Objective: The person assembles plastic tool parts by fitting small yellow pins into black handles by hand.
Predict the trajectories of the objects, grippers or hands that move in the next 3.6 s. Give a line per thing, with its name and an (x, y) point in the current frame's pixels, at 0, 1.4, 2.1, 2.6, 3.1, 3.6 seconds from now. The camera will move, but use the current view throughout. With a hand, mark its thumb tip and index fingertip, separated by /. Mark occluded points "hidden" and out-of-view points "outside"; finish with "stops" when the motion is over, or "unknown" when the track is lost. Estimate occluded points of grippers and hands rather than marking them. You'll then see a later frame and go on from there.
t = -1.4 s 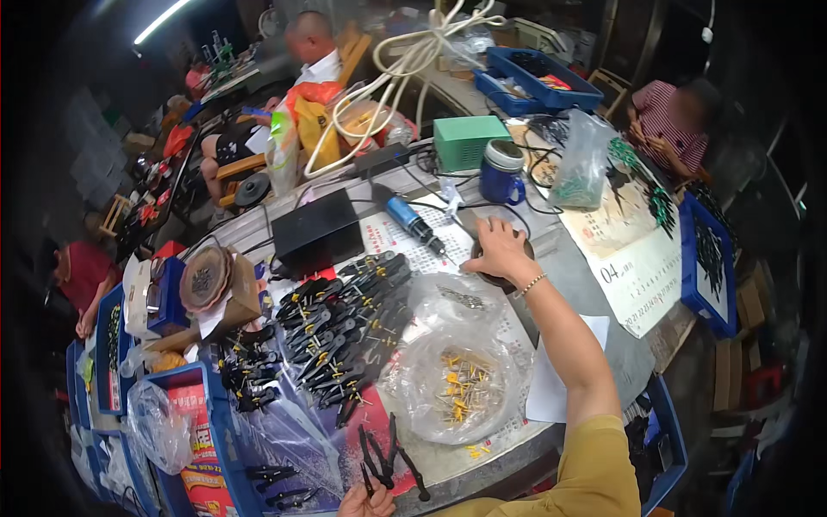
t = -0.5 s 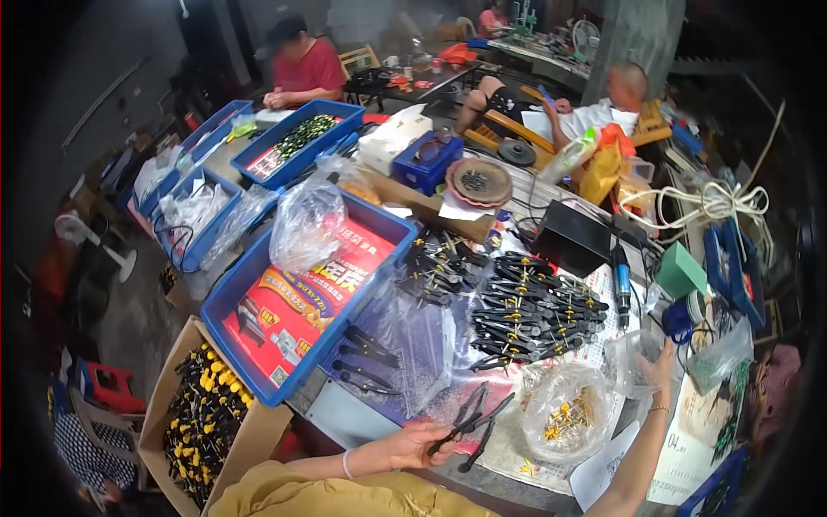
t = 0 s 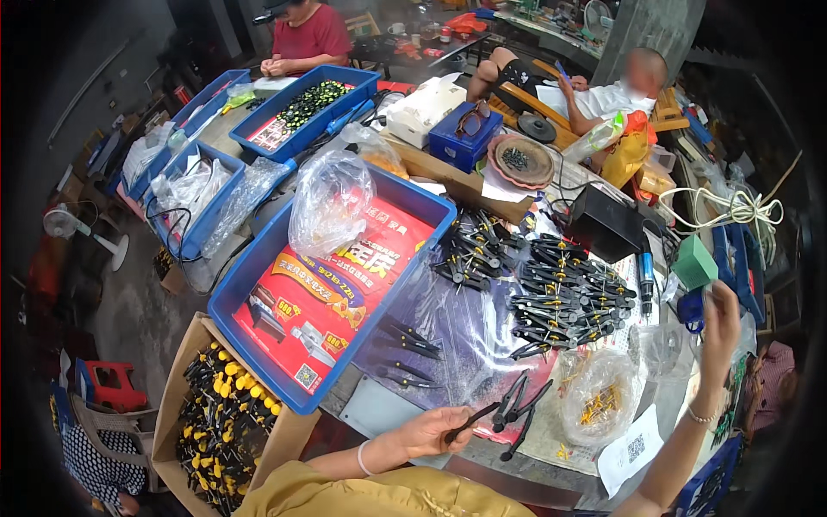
crumpled clear bag with a few yellow parts: (331, 203) (276, 247) (307, 211) (288, 230) stops
black plastic tool handle: (472, 421) (447, 421) (448, 424) stops
left hand: (463, 415)/(474, 423) (436, 412)/(448, 426) (442, 415)/(453, 427) (437, 420)/(447, 431) stops
right hand: (710, 303)/(713, 286) (294, 284)/(288, 248) (361, 251)/(347, 223) (333, 307)/(320, 281) (431, 212)/(437, 187) (420, 218)/(432, 193)

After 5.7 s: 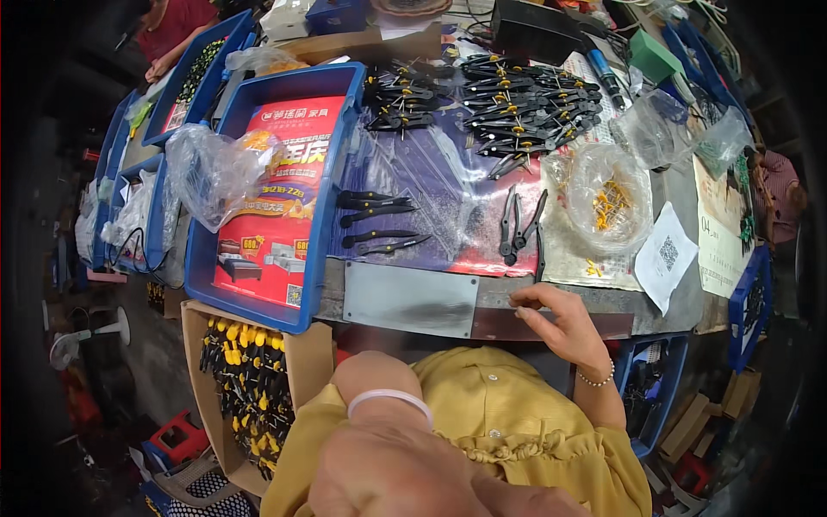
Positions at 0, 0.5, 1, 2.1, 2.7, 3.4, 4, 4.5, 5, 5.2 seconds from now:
black plastic tool handle: (361, 294) (443, 405) (517, 265) (529, 254) (530, 259) (510, 235) (544, 266) (593, 307) (638, 279) (638, 272)
metal pin with yellow wheel: hidden hidden hidden (556, 280) (532, 290) (599, 254) hidden hidden hidden hidden
left hand: outside (456, 373)/(474, 392) (474, 272)/(491, 280) (495, 266)/(511, 270) (493, 268)/(507, 271) (473, 252)/(494, 257) (501, 268)/(516, 276) (550, 310)/(550, 309) (528, 298)/(529, 290) (520, 298)/(522, 288)
right hand: (523, 312)/(518, 298) (619, 234)/(618, 225) (605, 201)/(600, 194) (555, 291)/(563, 271) (533, 307)/(532, 287) (591, 259)/(599, 252) (585, 260)/(588, 235) (576, 329)/(575, 314) (615, 293)/(625, 294) (617, 278)/(627, 281)

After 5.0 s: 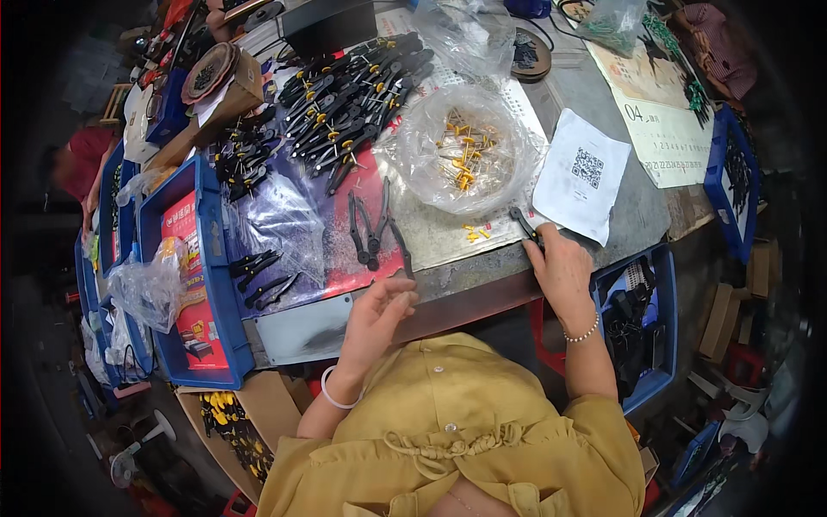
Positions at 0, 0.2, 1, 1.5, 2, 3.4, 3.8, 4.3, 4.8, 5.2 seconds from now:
small yellow pin: hidden hidden hidden hidden (474, 295) (463, 291) stops
left hand: (407, 297)/(412, 285) (396, 301)/(402, 287) (380, 224)/(377, 198) (450, 274)/(454, 252) (467, 288)/(473, 286) (454, 285)/(455, 289) (453, 282)/(452, 287) stops
right hand: (531, 243)/(545, 240) (527, 225)/(543, 223) (499, 268)/(502, 253) (492, 249)/(499, 242) (483, 300)/(482, 290) (475, 295)/(471, 278) (472, 293)/(468, 277) (473, 292)/(467, 276) (473, 284)/(464, 278) (468, 297)/(461, 294)

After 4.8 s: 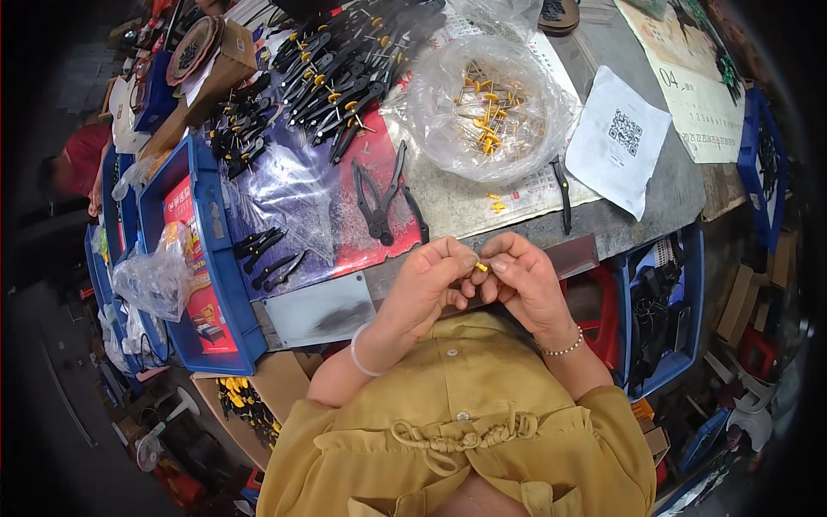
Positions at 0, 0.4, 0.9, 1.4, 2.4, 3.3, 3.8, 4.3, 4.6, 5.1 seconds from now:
small yellow pin: (481, 266) (482, 267) (484, 269) (484, 270) (485, 277) (478, 271) (469, 262) (461, 262) (457, 250) (457, 245)
left hand: (471, 257)/(471, 265) (472, 255)/(472, 265) (474, 259)/(473, 265) (474, 258)/(472, 265) (474, 264)/(474, 272) (462, 279)/(475, 255) (454, 284)/(467, 250) (450, 279)/(462, 247) (449, 279)/(455, 234) (450, 284)/(452, 228)
right hand: (498, 261)/(488, 254) (493, 275)/(484, 272) (494, 274)/(485, 273) (492, 274)/(484, 273) (494, 282)/(486, 281) (490, 274)/(481, 276) (477, 268)/(470, 265) (464, 269)/(470, 256) (460, 257)/(465, 241) (460, 250)/(464, 240)

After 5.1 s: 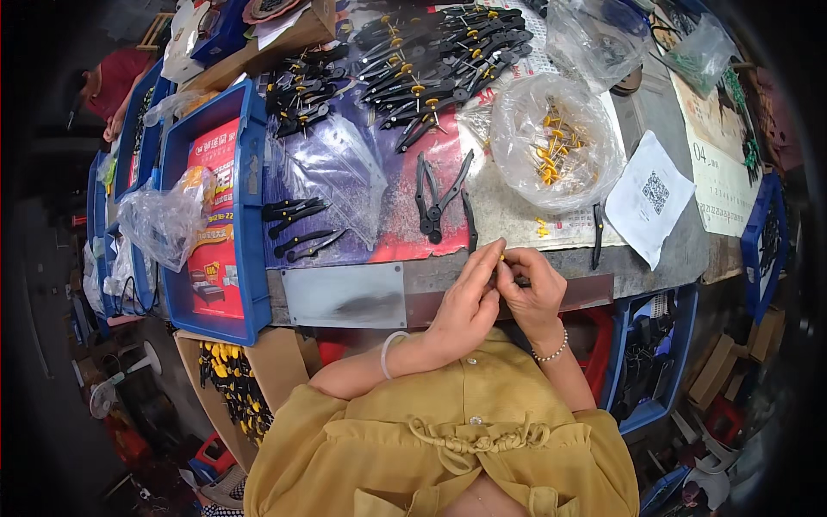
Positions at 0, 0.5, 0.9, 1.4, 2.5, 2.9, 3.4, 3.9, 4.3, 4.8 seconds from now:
black plastic tool handle: (456, 185) (456, 185) (456, 185) (456, 185) (460, 231) (472, 251) (467, 241) (471, 245) (476, 249) (478, 250)
small yellow pin: (501, 257) (528, 248) (526, 262) (515, 266) (501, 266) (502, 269) (506, 272) (515, 269) (506, 274) (499, 269)
left hand: (486, 293)/(501, 241) (500, 289)/(511, 240) (488, 282)/(505, 246) (448, 255)/(456, 229) (441, 250)/(457, 230) (455, 262)/(469, 243) (470, 285)/(472, 247) (471, 273)/(480, 250) stops
right hand: (502, 263)/(509, 254) (528, 249)/(529, 244) (525, 269)/(527, 253) (514, 271)/(511, 256) (509, 266)/(502, 259) (512, 271)/(502, 259) (516, 274)/(503, 261) (522, 269)/(515, 262) (515, 274)/(500, 259) (509, 273)/(498, 260)

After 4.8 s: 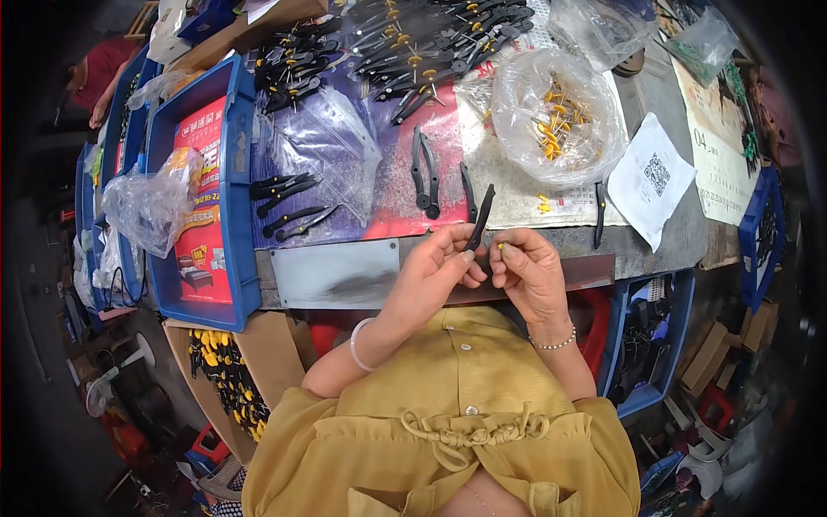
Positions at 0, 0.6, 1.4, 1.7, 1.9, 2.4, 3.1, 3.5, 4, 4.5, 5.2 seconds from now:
black plastic tool handle: (478, 226) (485, 229) (484, 228) (487, 230) (487, 231) (507, 248) (505, 250) (501, 245) (500, 241) (498, 240) (502, 253)
small yellow pin: (500, 246) (486, 249) (484, 245) (485, 244) (484, 245) (499, 266) (496, 262) (494, 260) (494, 255) (493, 254) (495, 267)
left hand: (471, 254)/(480, 232) (472, 258)/(482, 233) (469, 253)/(475, 228) (469, 258)/(476, 227) (470, 259)/(478, 226) (487, 275)/(501, 253) (492, 273)/(496, 265) (484, 270)/(494, 251) (479, 265)/(483, 247) (480, 264)/(481, 247) (483, 275)/(487, 259)
right hand: (510, 250)/(499, 237) (494, 255)/(491, 243) (494, 253)/(494, 243) (490, 253)/(498, 246) (490, 253)/(502, 239) (507, 263)/(501, 241) (505, 253)/(496, 249) (507, 252)/(502, 242) (498, 265)/(503, 259) (497, 261)/(498, 257) (500, 268)/(498, 249)

